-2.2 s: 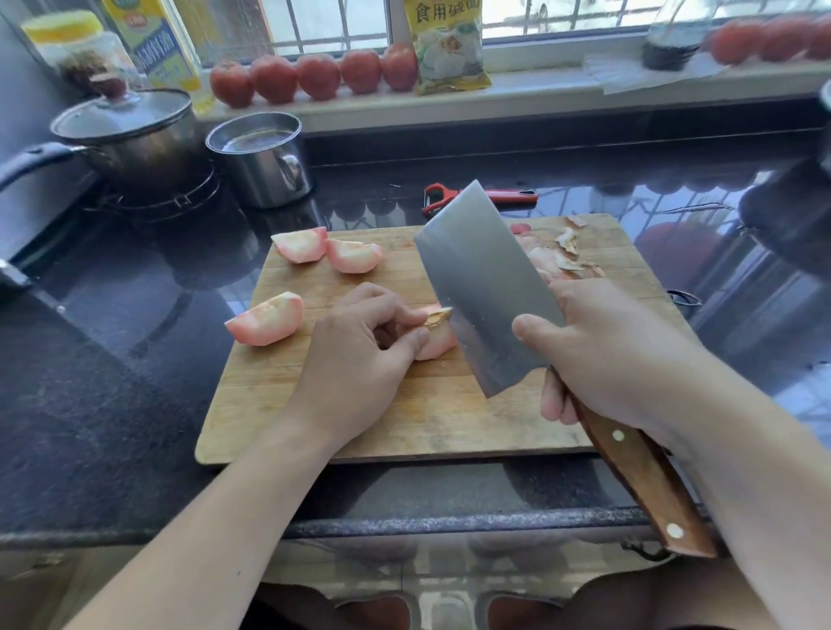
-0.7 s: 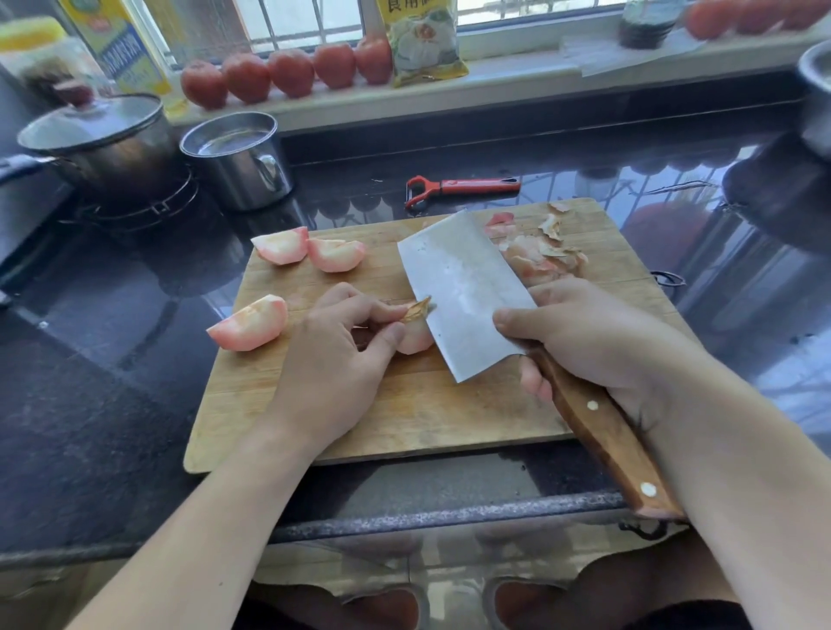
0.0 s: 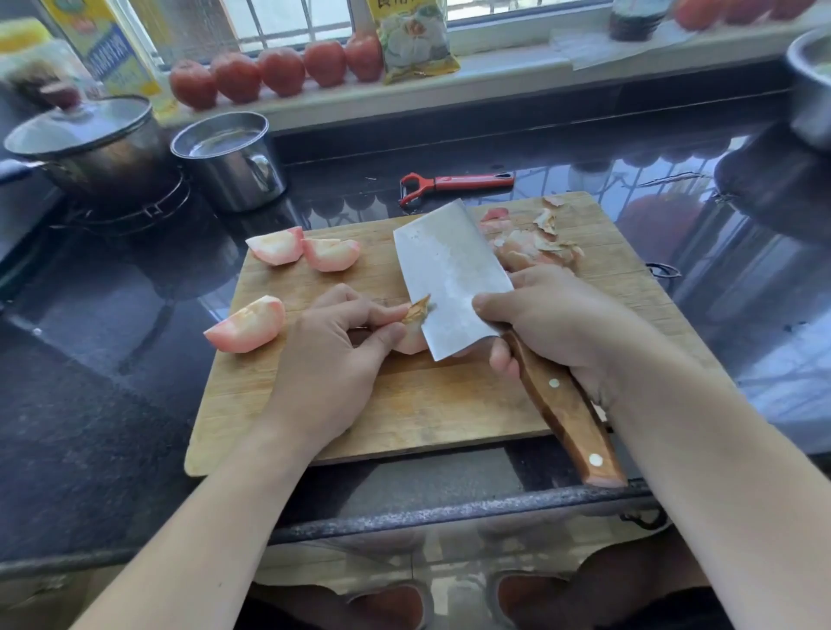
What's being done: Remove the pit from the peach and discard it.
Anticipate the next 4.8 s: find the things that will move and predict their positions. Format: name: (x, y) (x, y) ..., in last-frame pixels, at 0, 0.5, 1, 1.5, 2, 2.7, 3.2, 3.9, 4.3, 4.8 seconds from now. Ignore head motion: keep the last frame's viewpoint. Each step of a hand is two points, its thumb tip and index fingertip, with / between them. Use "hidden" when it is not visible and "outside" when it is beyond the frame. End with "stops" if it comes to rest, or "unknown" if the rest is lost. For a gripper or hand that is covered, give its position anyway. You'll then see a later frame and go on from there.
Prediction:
cleaver with wooden handle: (483, 309) (467, 293) (459, 288) (460, 286) (466, 276) (687, 277) (672, 268) (632, 288) (597, 295) (490, 320)
peeled peach quarter: (409, 336) (414, 338) (418, 335) (426, 335) (327, 299) stops
brown peach pit fragment: (417, 309) (417, 309) (419, 309) (419, 317) (353, 287) hidden hidden hidden hidden hidden
left hand: (399, 327)/(412, 310) (398, 328)/(411, 309) (399, 326)/(411, 306) (409, 334)/(410, 300) (355, 298)/(355, 271) (550, 229)/(532, 189) (513, 207)/(503, 173) (371, 218)/(372, 221) (454, 303)/(459, 289) (291, 227)/(284, 222)
right hand: (478, 299)/(471, 307) (467, 286)/(465, 289) (454, 281)/(462, 288) (463, 288)/(453, 289) (471, 272)/(459, 276) (687, 262)/(658, 267) (675, 248)/(646, 257) (639, 273)/(616, 283) (605, 283)/(582, 287) (499, 311)/(504, 342)

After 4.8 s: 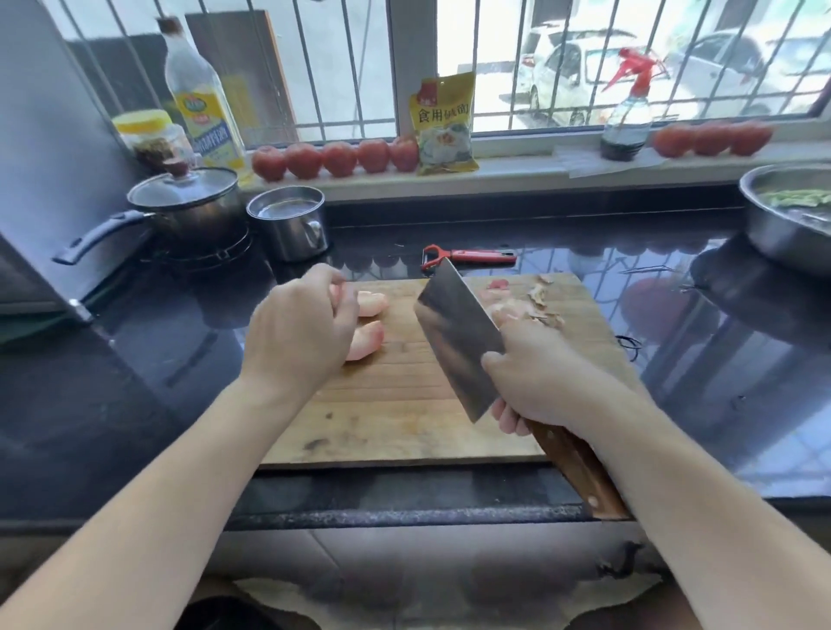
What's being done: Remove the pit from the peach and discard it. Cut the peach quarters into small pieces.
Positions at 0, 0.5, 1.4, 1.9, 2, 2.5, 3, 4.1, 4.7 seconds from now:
cleaver with wooden handle: (483, 364) (512, 308) (605, 204) (571, 295) (573, 302) (569, 288) (645, 321) (543, 285) (420, 270)
pile of peach peels and scraps: (522, 305) (522, 305) (522, 305) (524, 310) (526, 315) (528, 319) (531, 325) (551, 304) (429, 314)
left hand: (345, 282)/(338, 278) (358, 309)/(351, 326) (394, 287)/(415, 283) (398, 344)/(423, 332) (395, 346)/(419, 333) (423, 331)/(444, 322) (503, 307)/(483, 300) (568, 290)/(558, 290) (437, 302)/(439, 296)
right hand: (490, 357)/(492, 381) (531, 305)/(526, 320) (638, 214)/(647, 224) (639, 310)/(609, 286) (646, 307)/(623, 291) (635, 292)/(607, 280) (670, 332)/(650, 297) (581, 362)/(576, 329) (458, 349)/(453, 313)

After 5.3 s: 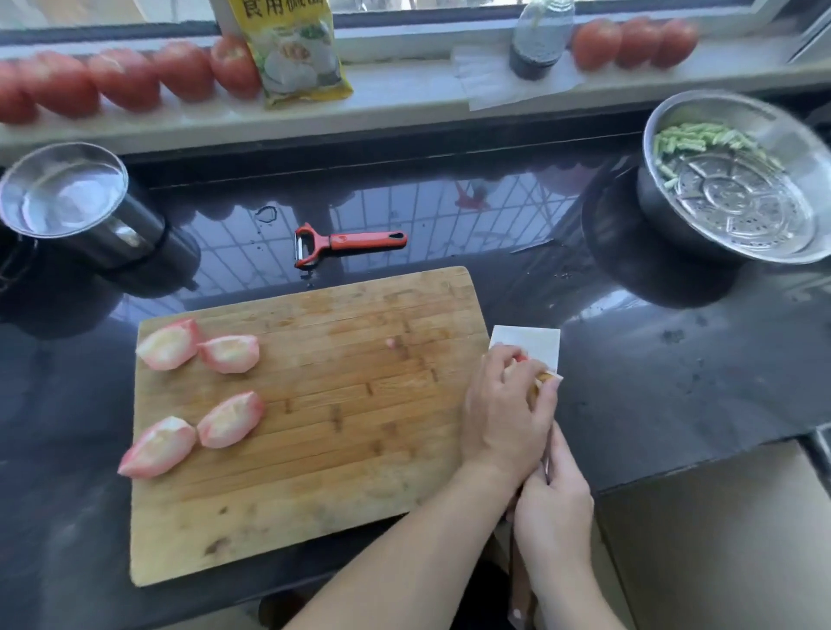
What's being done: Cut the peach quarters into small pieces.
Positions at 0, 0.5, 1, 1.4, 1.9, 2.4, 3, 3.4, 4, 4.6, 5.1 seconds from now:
cleaver with wooden handle: (532, 353) (472, 346) (433, 338) (442, 340) (343, 381) outside outside outside outside outside outside
pile of peach peels and scraps: (535, 379) (477, 369) (440, 356) (450, 360) (369, 401) outside outside outside outside outside outside
left hand: (552, 377)/(545, 376) (490, 373)/(482, 375) (449, 360)/(436, 371) (459, 364)/(447, 376) (372, 403)/(362, 406) outside outside outside outside outside outside
right hand: (528, 457)/(537, 400) (477, 446)/(489, 390) (440, 437)/(446, 380) (448, 441)/(447, 393) (389, 486)/(373, 437) outside outside outside outside outside outside

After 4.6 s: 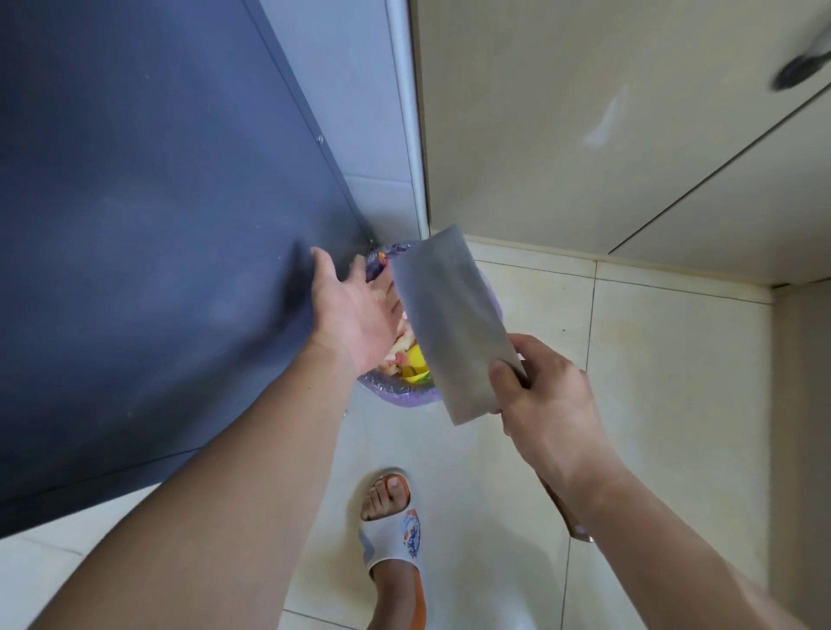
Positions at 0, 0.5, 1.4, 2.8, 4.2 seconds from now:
cleaver with wooden handle: (467, 348) (466, 326) hidden hidden hidden
left hand: (323, 239)/(374, 243) (289, 250)/(334, 264) unknown
right hand: (505, 372)/(486, 364) (500, 344)/(497, 356) unknown

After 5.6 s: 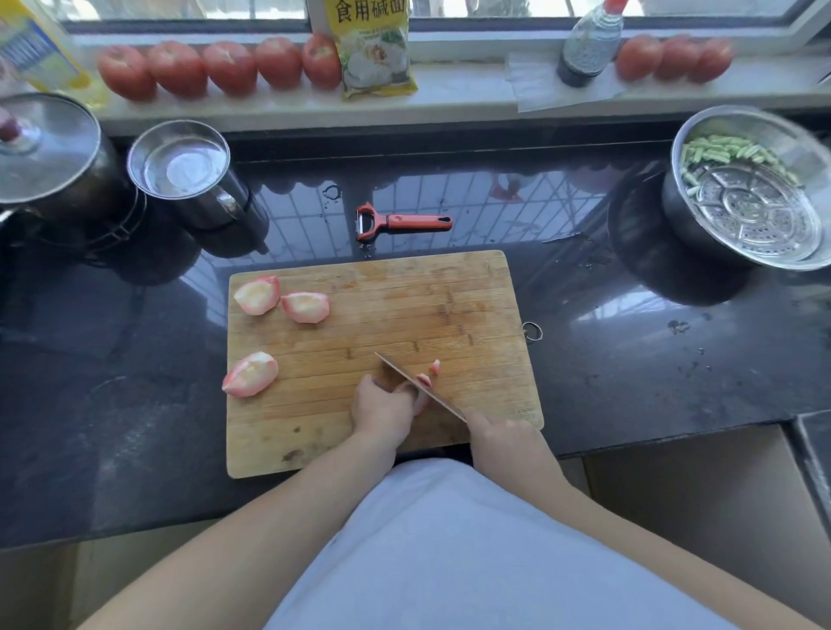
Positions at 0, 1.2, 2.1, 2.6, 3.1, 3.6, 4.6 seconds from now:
cleaver with wooden handle: (439, 400) (463, 401) (455, 391) (446, 413) (423, 386) (448, 407) (433, 384)
left hand: (424, 379)/(402, 386) (407, 384)/(389, 394) (404, 387)/(388, 396) (415, 379)/(390, 394) (409, 384)/(391, 388) stops
right hand: (488, 455)/(482, 443) (502, 440)/(509, 452) (493, 432)/(484, 432) (499, 460)/(490, 454) (469, 422)/(460, 418) (486, 442)/(479, 437) (467, 418)/(468, 425)

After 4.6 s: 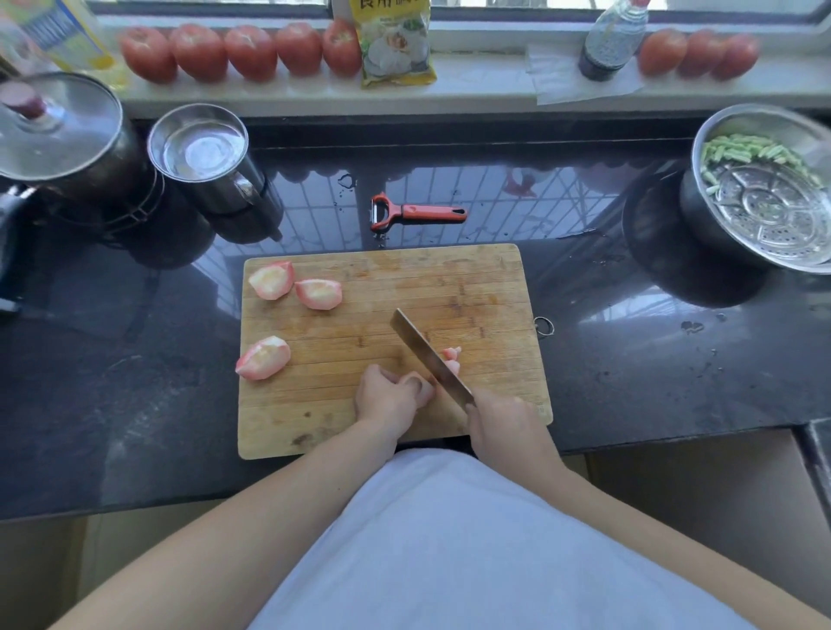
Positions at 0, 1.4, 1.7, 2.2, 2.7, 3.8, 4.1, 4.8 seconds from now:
cleaver with wooden handle: (444, 374) (452, 388) (450, 387) (439, 381) (451, 389) (461, 388) (453, 392) (444, 391)
left hand: (416, 372)/(400, 379) (413, 369)/(402, 373) (421, 362)/(403, 373) (421, 366)/(403, 372) (414, 368)/(400, 374) (416, 396)/(417, 395) (411, 391)/(419, 385) (414, 380)/(422, 384)
right hand: (477, 409)/(478, 416) (493, 417)/(492, 425) (502, 435)/(495, 432) (490, 421)/(479, 413) (484, 421)/(491, 426) (492, 413)/(497, 422) (485, 419)/(493, 429) (492, 425)/(487, 422)

